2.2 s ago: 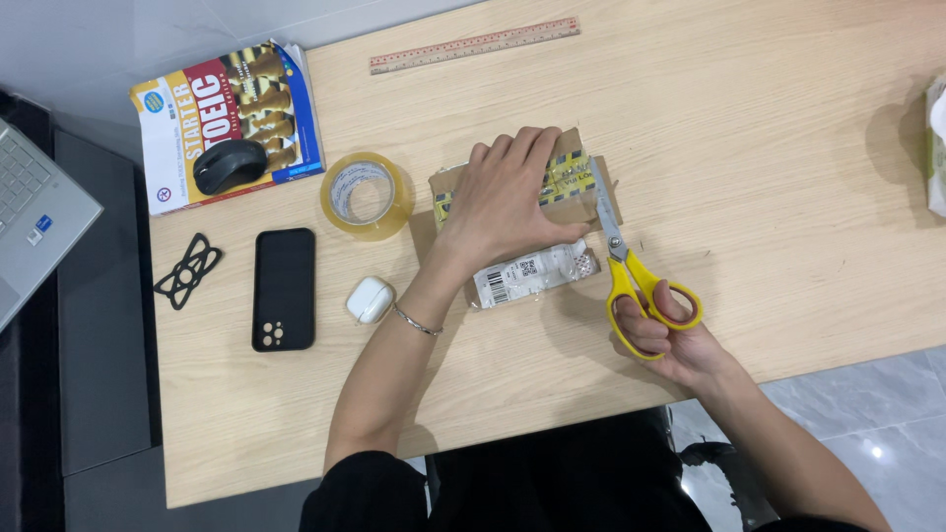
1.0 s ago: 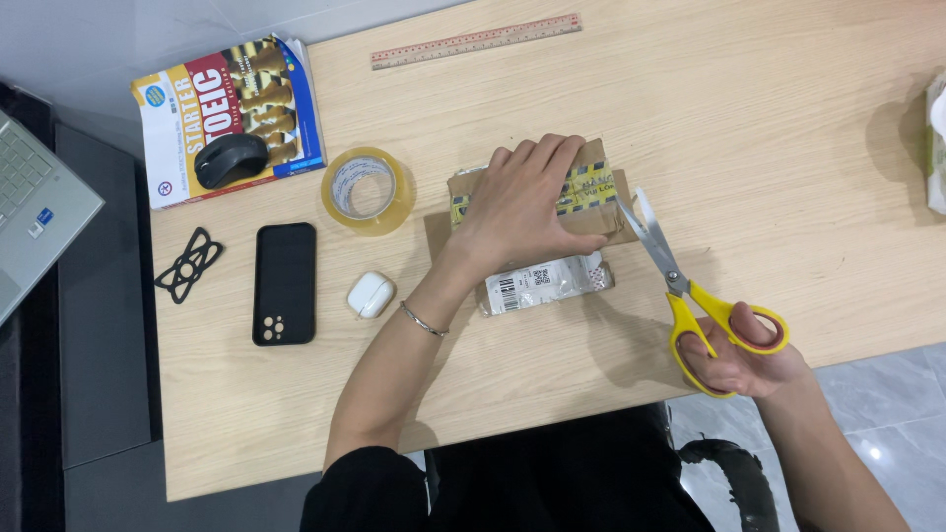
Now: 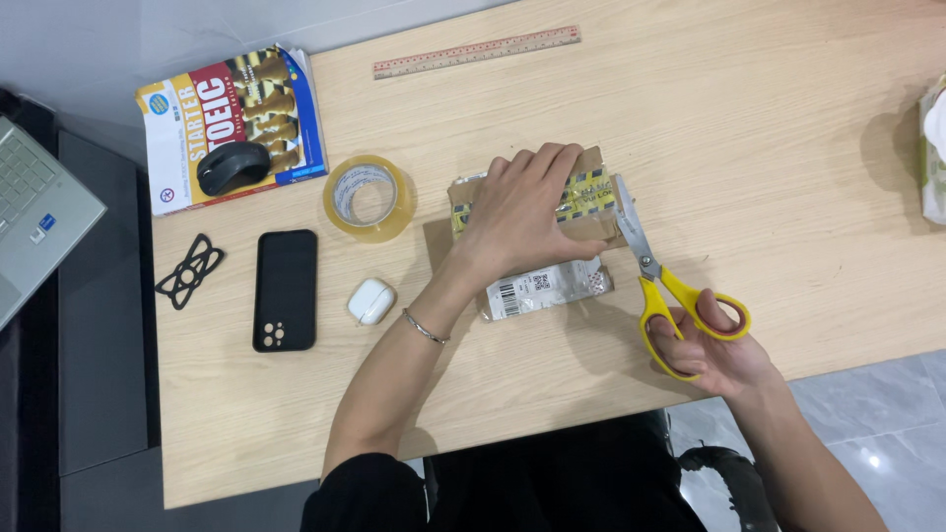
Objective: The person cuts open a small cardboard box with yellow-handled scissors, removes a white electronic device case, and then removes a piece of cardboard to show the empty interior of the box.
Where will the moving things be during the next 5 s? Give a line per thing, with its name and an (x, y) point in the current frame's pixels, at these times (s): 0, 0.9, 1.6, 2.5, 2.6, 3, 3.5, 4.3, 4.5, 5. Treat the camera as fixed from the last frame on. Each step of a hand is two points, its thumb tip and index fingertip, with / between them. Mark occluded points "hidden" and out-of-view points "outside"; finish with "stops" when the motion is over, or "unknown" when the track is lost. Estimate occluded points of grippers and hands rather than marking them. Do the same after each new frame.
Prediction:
yellow-handled scissors: (659, 281) (662, 288) (665, 299) (709, 256) (691, 241) (654, 148) (586, 253) (655, 275) (664, 303) (650, 305)
small cardboard box with yellow tape: (537, 231) (536, 232) (540, 238) (526, 220) (536, 223) (543, 201) (519, 209) (513, 232) stops
left hand: (599, 249)/(577, 150) (593, 252)/(578, 151) (608, 252)/(587, 160) (560, 253)/(552, 181) (548, 194)/(492, 161) (522, 177)/(489, 138) (602, 166)/(492, 107) (563, 227)/(553, 114) (550, 242)/(571, 128) (557, 256)/(576, 142)
right hand: (708, 279)/(663, 326) (709, 296)/(661, 341) (715, 311)/(669, 353) (747, 282)/(704, 313) (716, 255)/(684, 288) (669, 154)/(627, 179) (610, 267)/(568, 293) (705, 295)/(657, 318) (722, 315)/(677, 360) (700, 313)/(659, 366)

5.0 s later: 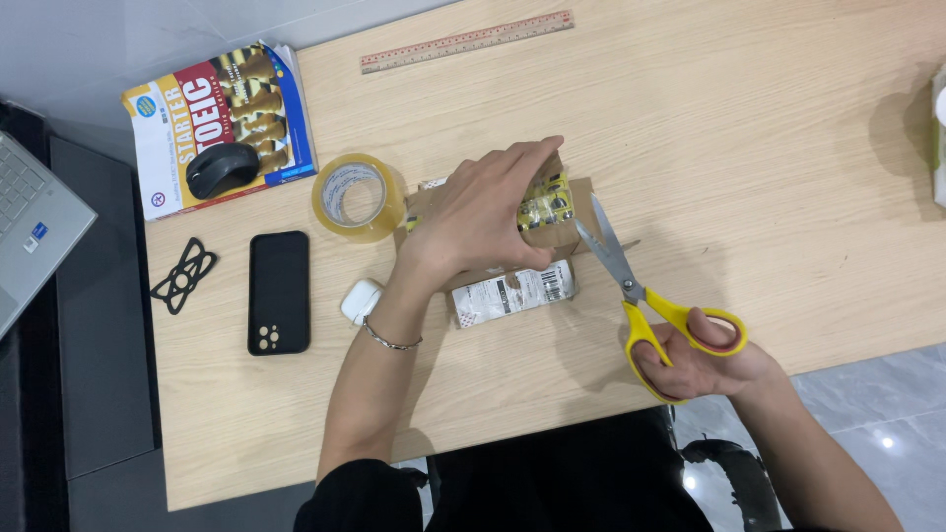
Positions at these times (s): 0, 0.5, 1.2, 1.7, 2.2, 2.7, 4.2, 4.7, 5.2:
yellow-handled scissors: (643, 301) (613, 295) (638, 289) (610, 265) (681, 312) (688, 311) (663, 281) (632, 313) (613, 320)
small cardboard box with yellow tape: (500, 236) (495, 233) (495, 236) (499, 241) (511, 237) (518, 239) (526, 246) (512, 235) (513, 244)
left hand: (545, 256)/(561, 137) (539, 252)/(546, 135) (540, 254)/(551, 135) (548, 258)/(558, 141) (535, 292)/(570, 163) (519, 282)/(539, 171) (529, 293)/(537, 158) (508, 191)/(462, 156) (513, 216)/(506, 175)
right hand: (694, 310)/(654, 363) (649, 303)/(619, 343) (684, 281)/(648, 337) (648, 274)/(623, 310) (730, 344)/(681, 376) (730, 328)/(732, 360) (697, 306)/(704, 340) (659, 342)/(660, 371) (644, 344)/(635, 384)

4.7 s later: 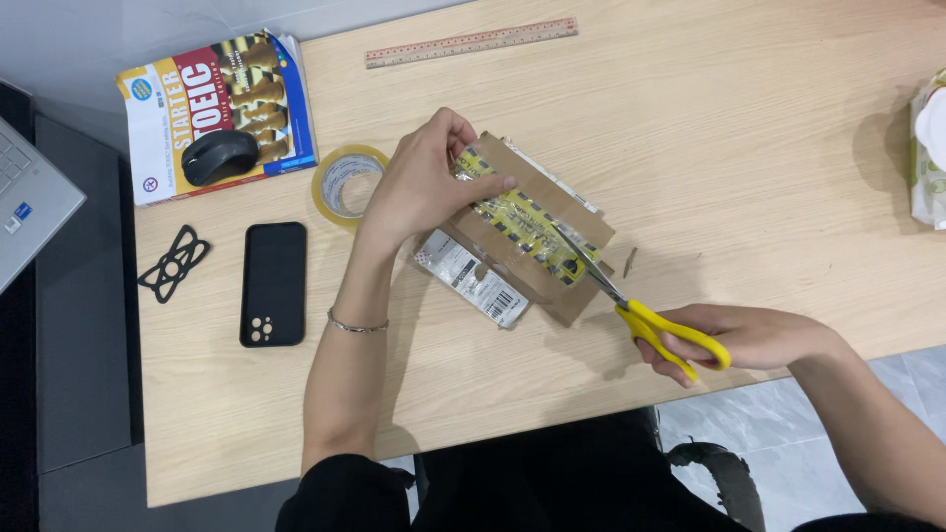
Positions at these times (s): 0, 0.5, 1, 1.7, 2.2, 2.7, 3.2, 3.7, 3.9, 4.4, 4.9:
yellow-handled scissors: (633, 310) (615, 316) (606, 319) (600, 324) (608, 312) (626, 310) (609, 293) (603, 293) (603, 287) stops
left hand: (516, 186)/(471, 150) (519, 211)/(513, 171) (519, 215)/(512, 171) (516, 218)/(509, 169) (512, 218)/(505, 162) (521, 205)/(508, 158) (523, 205)/(519, 161) (526, 220)/(519, 151) (515, 219)/(513, 148) (504, 197)/(510, 144) (510, 209)/(515, 142)
right hand: (660, 338)/(658, 368) (646, 339)/(634, 379) (639, 346)/(619, 383) (621, 351)/(624, 386) (638, 315)/(626, 368) (664, 324)/(656, 378) (648, 305)/(626, 347) (628, 296)/(620, 348) (624, 292)/(622, 344) (624, 314)/(646, 349) (622, 309)/(644, 351)

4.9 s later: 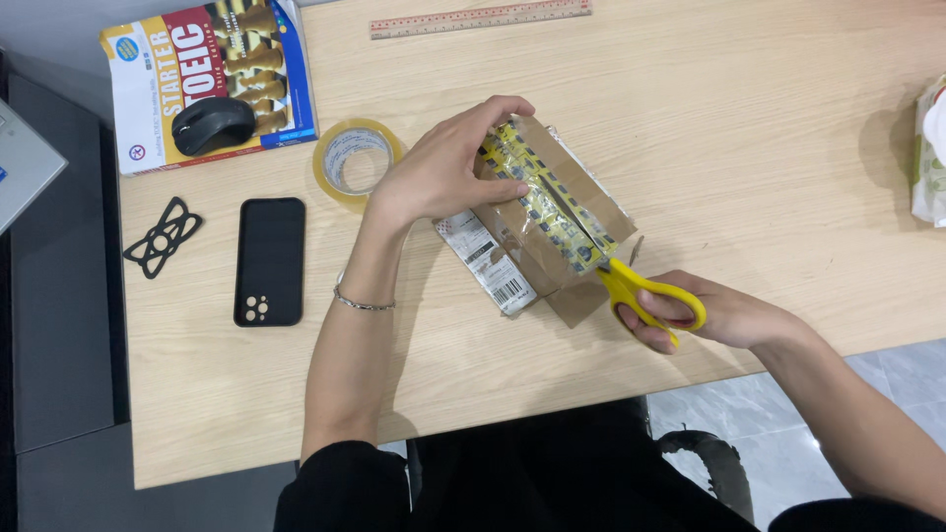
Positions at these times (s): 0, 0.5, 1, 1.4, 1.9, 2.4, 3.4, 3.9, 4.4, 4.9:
yellow-handled scissors: (612, 270) (611, 266) (610, 261) (605, 262) (605, 267) (602, 269) (600, 256) (599, 255) (601, 244) (611, 239)
left hand: (524, 189)/(532, 119) (525, 192)/(528, 122) (523, 191)/(525, 120) (521, 190)/(529, 120) (517, 192)/(529, 108) (522, 191)/(531, 113) (527, 191)/(538, 98) (525, 191)/(536, 87) stops
right hand: (636, 294)/(654, 337) (639, 291)/(661, 332) (629, 284)/(664, 319) (635, 280)/(628, 323) (648, 291)/(631, 328) (630, 294)/(617, 333) (615, 270)/(617, 315) (618, 270)/(616, 310) (619, 255)/(618, 294) (637, 252)/(639, 301)

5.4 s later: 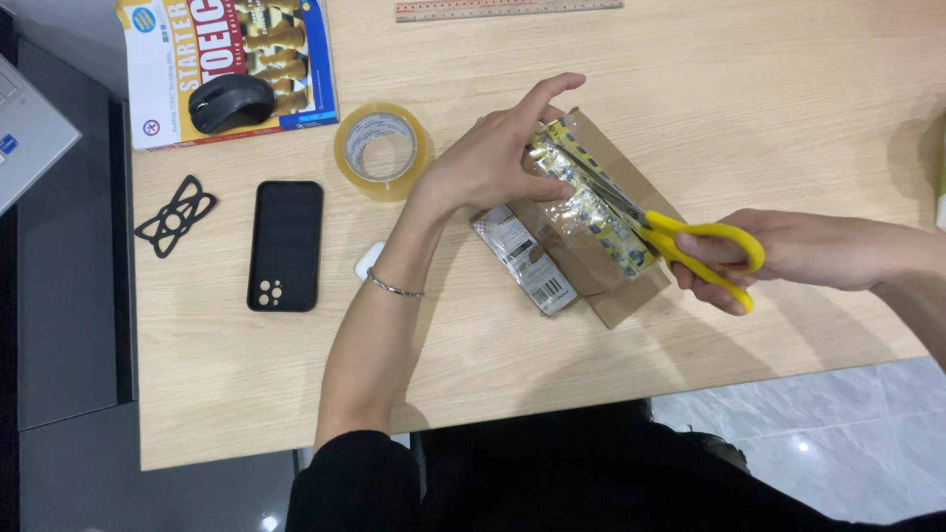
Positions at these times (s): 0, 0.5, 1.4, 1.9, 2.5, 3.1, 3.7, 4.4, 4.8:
yellow-handled scissors: (655, 231) (639, 238) (637, 236) (660, 273) (764, 231) (750, 301) (707, 281) (700, 283) (692, 291)
small cardboard box with yellow tape: (578, 216) (573, 218) (571, 218) (560, 228) (577, 204) (545, 217) (549, 231) (545, 234) (544, 238)
left hand: (570, 197)/(582, 85) (563, 197)/(582, 78) (563, 200)/(582, 76) (559, 201)/(593, 75) (653, 196)/(581, 83) (532, 251)/(605, 154) (525, 250)/(615, 169) (525, 267)/(599, 159) (516, 265)/(568, 165)
right hand: (675, 242)/(703, 306) (658, 252)/(671, 298) (649, 246)/(656, 296) (705, 268)/(675, 330) (775, 241)/(740, 295) (764, 315)/(775, 350) (727, 300)/(717, 331) (708, 307)/(718, 320) (701, 310)/(709, 329)

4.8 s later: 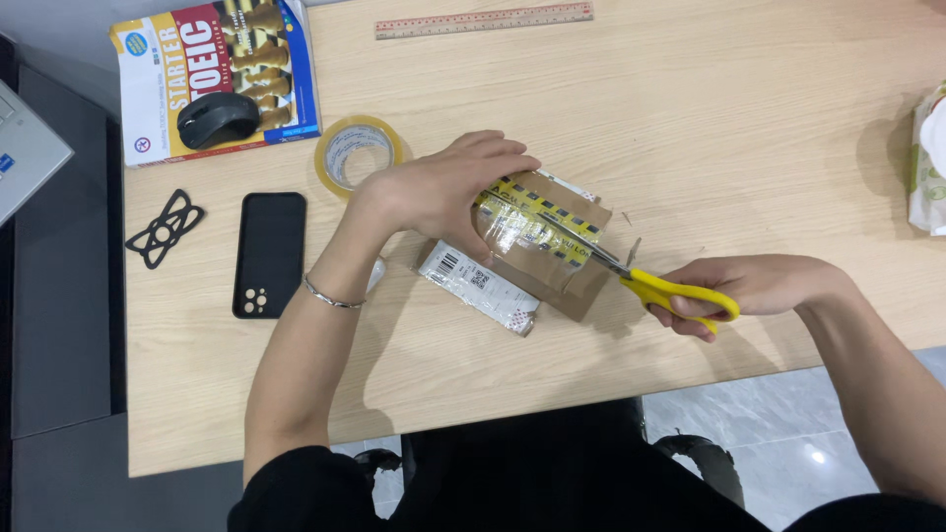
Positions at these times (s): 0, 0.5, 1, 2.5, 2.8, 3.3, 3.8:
yellow-handled scissors: (639, 281) (624, 279) (611, 276) (572, 134) (599, 130) stops
small cardboard box with yellow tape: (516, 238) (517, 238) (520, 239) (518, 214) (517, 214) (524, 195) (530, 193)
left hand: (489, 264)/(538, 166) (490, 263)/(539, 163) (493, 268)/(543, 165) (463, 232)/(474, 232) (490, 273)/(474, 234) (500, 184)/(470, 129) (443, 130)/(455, 129)
right hand: (667, 304)/(679, 324) (656, 300)/(667, 323) (648, 293)/(653, 328) (582, 142)/(596, 132) (517, 213)/(523, 145) (566, 144)/(557, 85) (575, 263)/(537, 199)

